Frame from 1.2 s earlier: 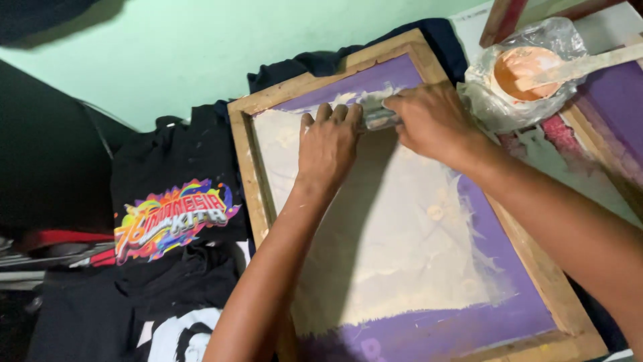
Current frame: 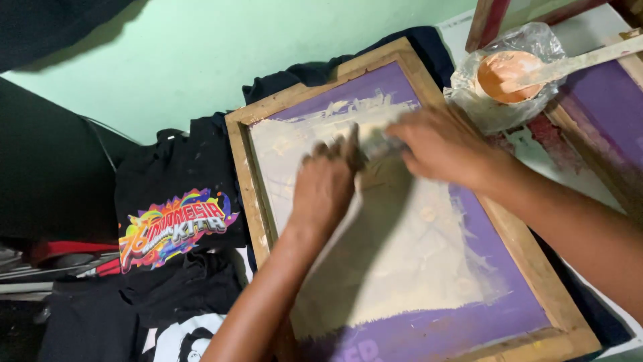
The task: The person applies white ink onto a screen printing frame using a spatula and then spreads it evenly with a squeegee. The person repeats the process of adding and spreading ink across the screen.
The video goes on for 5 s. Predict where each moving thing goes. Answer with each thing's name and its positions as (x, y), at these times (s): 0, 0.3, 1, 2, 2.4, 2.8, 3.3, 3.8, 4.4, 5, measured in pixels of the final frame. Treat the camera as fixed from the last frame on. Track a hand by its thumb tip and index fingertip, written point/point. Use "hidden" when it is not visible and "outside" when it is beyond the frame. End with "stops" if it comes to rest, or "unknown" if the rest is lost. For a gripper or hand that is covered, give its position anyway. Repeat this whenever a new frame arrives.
metal squeegee with yellow blade: (378, 146) (360, 117) (420, 228) (388, 131) (402, 183) (434, 256) (375, 108) (393, 162) (430, 258) (325, 128)
left hand: (354, 163)/(353, 148) (342, 127)/(340, 117) (394, 241)/(393, 236) (363, 151)/(369, 138) (378, 206)/(391, 187) (401, 265)/(404, 249) (355, 120)/(352, 113) (374, 175)/(370, 162) (402, 271)/(389, 260) (310, 144)/(307, 133)
right hand: (408, 157)/(394, 142) (385, 127)/(378, 116) (452, 237)/(444, 230) (414, 137)/(396, 120) (440, 192)/(417, 174) (481, 257)/(444, 234) (403, 115)/(393, 100) (427, 170)/(415, 156) (468, 263)/(442, 241) (357, 136)/(348, 124)

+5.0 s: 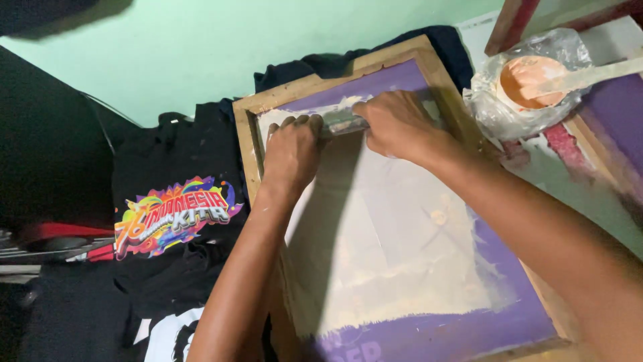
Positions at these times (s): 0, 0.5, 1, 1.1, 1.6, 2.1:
metal squeegee with yellow blade: (340, 123) (372, 205) (388, 288) (370, 244) (307, 143) (347, 248)
left hand: (324, 139)/(321, 126) (347, 217)/(347, 213) (367, 298)/(353, 287) (344, 261)/(338, 253) (287, 154)/(288, 149) (325, 261)/(323, 259)
right hand: (372, 134)/(363, 121) (408, 211)/(398, 202) (434, 292)/(415, 277) (411, 259)/(400, 244) (342, 149)/(335, 140) (392, 246)/(371, 239)

